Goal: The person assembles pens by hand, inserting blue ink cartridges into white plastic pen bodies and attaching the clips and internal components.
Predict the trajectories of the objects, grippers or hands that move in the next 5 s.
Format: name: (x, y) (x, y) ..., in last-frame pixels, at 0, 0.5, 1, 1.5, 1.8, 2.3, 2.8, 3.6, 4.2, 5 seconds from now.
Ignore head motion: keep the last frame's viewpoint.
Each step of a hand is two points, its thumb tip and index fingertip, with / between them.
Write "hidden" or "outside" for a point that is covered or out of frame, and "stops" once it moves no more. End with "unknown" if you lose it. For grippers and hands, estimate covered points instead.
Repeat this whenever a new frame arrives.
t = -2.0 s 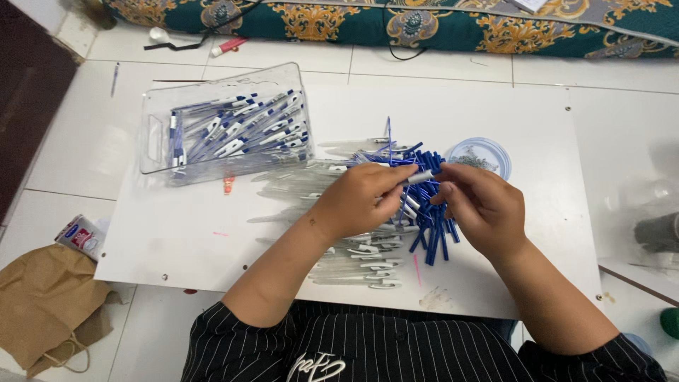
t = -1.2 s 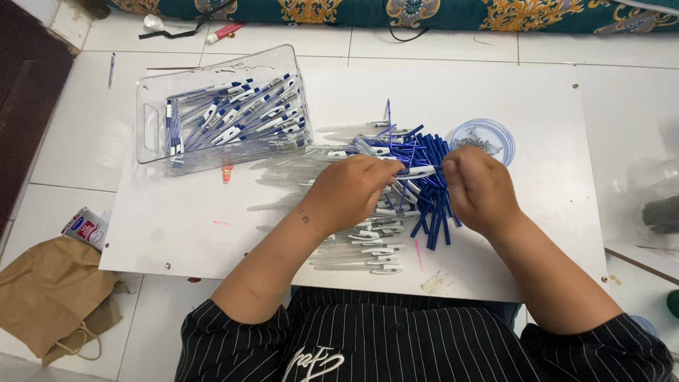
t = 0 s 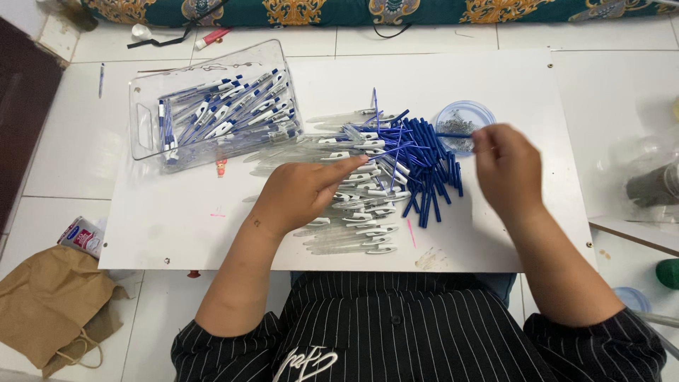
clear pen barrel with white clip: (348, 172) (365, 186) (350, 184) (349, 174) (357, 167) (408, 165) (371, 162) (327, 168) hidden hidden
blue plastic pen tube: (454, 135) (456, 186) hidden hidden hidden hidden hidden hidden hidden hidden
thin blue ink cartridge: hidden hidden (427, 142) (411, 154) (412, 152) (413, 150) (415, 148) hidden hidden hidden
left hand: (336, 180)/(365, 158) (352, 193)/(383, 170) (333, 194)/(363, 171) (339, 186)/(367, 163) (348, 178)/(375, 158) (399, 171)/(405, 162) (380, 166)/(379, 157) (338, 175)/(339, 161) (205, 121)/(218, 114) (359, 182)/(375, 166)
right hand: (480, 133)/(478, 139) (450, 188)/(458, 178) (465, 136)/(456, 141) (429, 170)/(431, 155) (434, 169)/(434, 152) (434, 139)/(408, 156) (446, 133)/(432, 149) (457, 127)/(458, 117) (474, 120)/(470, 118) (425, 176)/(422, 160)

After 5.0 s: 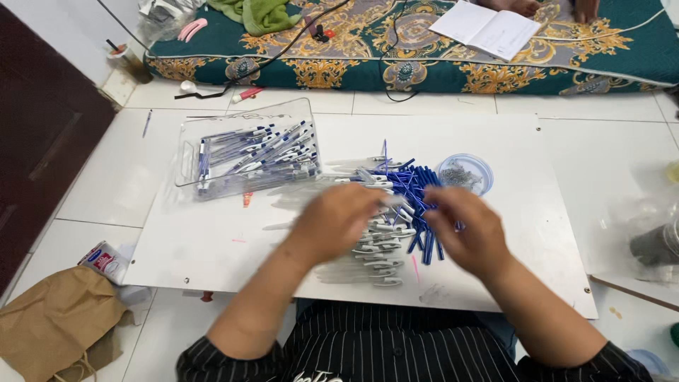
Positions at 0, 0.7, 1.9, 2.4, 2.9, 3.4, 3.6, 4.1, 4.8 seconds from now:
clear pen barrel with white clip: (380, 202) (402, 243) (387, 217) (409, 212) (363, 196) (350, 200) (355, 197) (381, 204) (363, 209)
blue plastic pen tube: hidden (430, 243) (443, 210) hidden hidden hidden hidden hidden hidden
thin blue ink cartridge: hidden hidden hidden hidden (413, 203) (419, 196) (414, 187) hidden hidden
left hand: (370, 211)/(385, 198) (392, 246)/(401, 238) (381, 225)/(386, 212) (390, 202)/(399, 206) (358, 203)/(373, 191) (356, 203)/(358, 201) (364, 200)/(365, 197) (386, 209)/(385, 208) (366, 221)/(373, 210)
right hand: (428, 209)/(425, 196) (437, 235)/(431, 244) (442, 207)/(449, 201) (443, 198)/(417, 210) (438, 214)/(437, 208) (438, 207)/(440, 202) (423, 195)/(425, 191) (391, 221)/(389, 206) (475, 173)/(472, 168)

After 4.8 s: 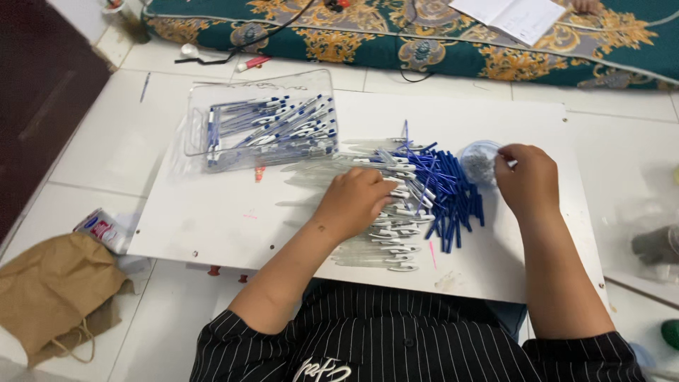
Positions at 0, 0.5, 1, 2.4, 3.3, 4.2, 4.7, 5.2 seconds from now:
clear pen barrel with white clip: hidden hidden hidden (426, 204) (412, 222) (404, 233) (375, 203) (377, 183)
thin blue ink cartridge: hidden hidden hidden hidden hidden (448, 213) (438, 172) (458, 174)
left hand: (387, 202)/(394, 190) (323, 115)/(321, 108) (271, 112)/(274, 111) (407, 208)/(420, 200) (400, 234)/(432, 209) (415, 241)/(449, 213) (388, 214)/(410, 177) (383, 191)/(393, 177)
right hand: (500, 159)/(497, 154) (508, 161)/(507, 162) (513, 158)/(510, 157) (479, 188)/(475, 207) (527, 172)/(512, 190) (462, 209)/(455, 207) (462, 165)/(459, 162) (505, 171)/(498, 170)

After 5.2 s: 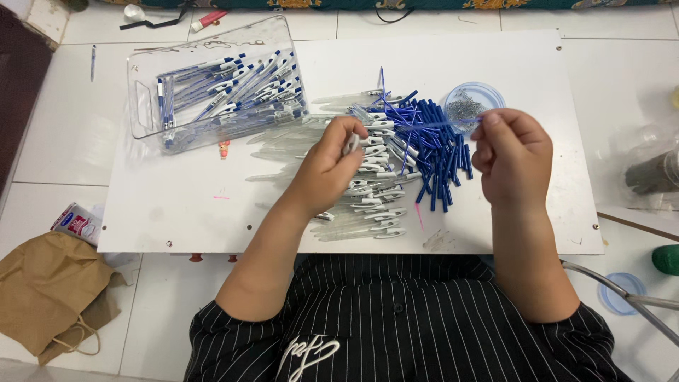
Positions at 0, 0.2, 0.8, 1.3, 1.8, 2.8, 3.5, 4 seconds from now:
clear pen barrel with white clip: (349, 146) (370, 158) (349, 153) (371, 168) (362, 142) hidden hidden hidden
clear pen barrel with white clip: hidden hidden hidden hidden hidden hidden (391, 158) (400, 182)
blue plastic pen tube: hidden hidden hidden hidden hidden hidden (426, 153) (430, 178)
thin blue ink cartridge: (440, 125) (427, 142) (414, 124) hidden hidden hidden hidden hidden
left hand: (356, 155)/(366, 138) (389, 158)/(391, 156) (374, 149)/(375, 144) (397, 174)/(396, 176) (363, 154)/(376, 139) (227, 108)/(233, 110) (380, 169)/(394, 155) (388, 194)/(404, 178)
right hand: (492, 117)/(484, 116) (466, 130)/(459, 131) (430, 121)/(431, 117) (400, 178)/(396, 168) (490, 114)/(482, 112) (495, 104)/(494, 105) (439, 150)/(435, 148) (434, 179)/(425, 176)

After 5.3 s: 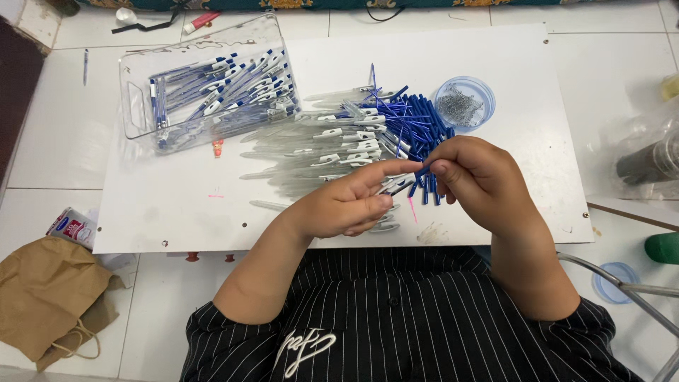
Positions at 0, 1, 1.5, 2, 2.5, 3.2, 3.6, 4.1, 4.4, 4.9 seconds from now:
clear pen barrel with white clip: (388, 188) (384, 166) (410, 169) (399, 168) (395, 169) (350, 151) (368, 167) (350, 163) (365, 168) (357, 157)
blue plastic pen tube: (422, 172) (454, 143) hidden hidden hidden hidden hidden hidden hidden hidden
thin blue ink cartridge: hidden hidden hidden hidden hidden (421, 147) (410, 165) (418, 138) hidden hidden
left hand: (386, 203)/(417, 166) (381, 184)/(389, 151) (386, 168)/(408, 165) (371, 161)/(388, 170) (371, 158)/(379, 168) (345, 163)/(360, 139) (369, 172)/(382, 162) (348, 168)/(358, 162) (366, 175)/(375, 167) (367, 166)/(374, 143)
right hand: (438, 158)/(427, 166) (455, 150)/(458, 134) (428, 142)/(400, 166) (416, 156)/(397, 165) (408, 175)/(397, 167) (460, 156)/(453, 148) (436, 165)/(429, 162) (439, 145)/(438, 141) (420, 157)/(430, 129) (442, 134)/(436, 122)

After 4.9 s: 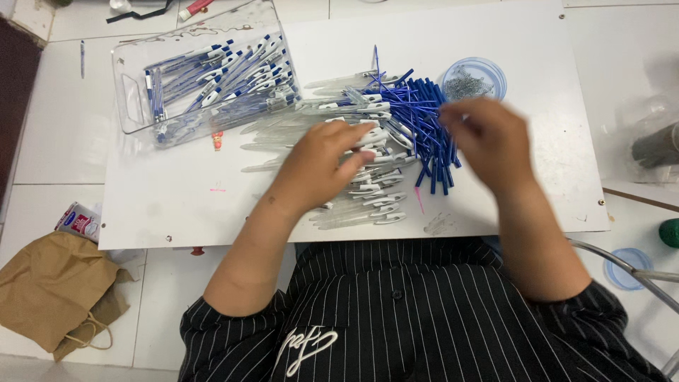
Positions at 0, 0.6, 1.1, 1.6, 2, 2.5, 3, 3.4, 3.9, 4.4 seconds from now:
clear pen barrel with white clip: hidden hidden hidden (239, 55) (394, 137) (404, 153) (403, 180) (401, 182) (401, 166) (407, 170)
blue plastic pen tube: hidden hidden hidden hidden hidden (437, 150) (436, 175) (436, 181) (445, 155) (440, 163)
left hand: (369, 155)/(376, 130) (309, 111)/(313, 95) (246, 107)/(246, 97) (251, 63)/(253, 23) (404, 150)/(424, 115) (424, 179)/(436, 115) (388, 194)/(406, 178) (387, 194)/(405, 179) (386, 179)/(409, 157) (388, 183)/(409, 161)
right hand: (448, 119)/(442, 106) (491, 90)/(487, 79) (482, 96)/(475, 91) (503, 75)/(504, 58) (410, 142)/(409, 126) (435, 154)/(440, 140) (441, 176)/(435, 169) (442, 170)/(431, 189) (469, 138)/(451, 156) (448, 155)/(439, 153)

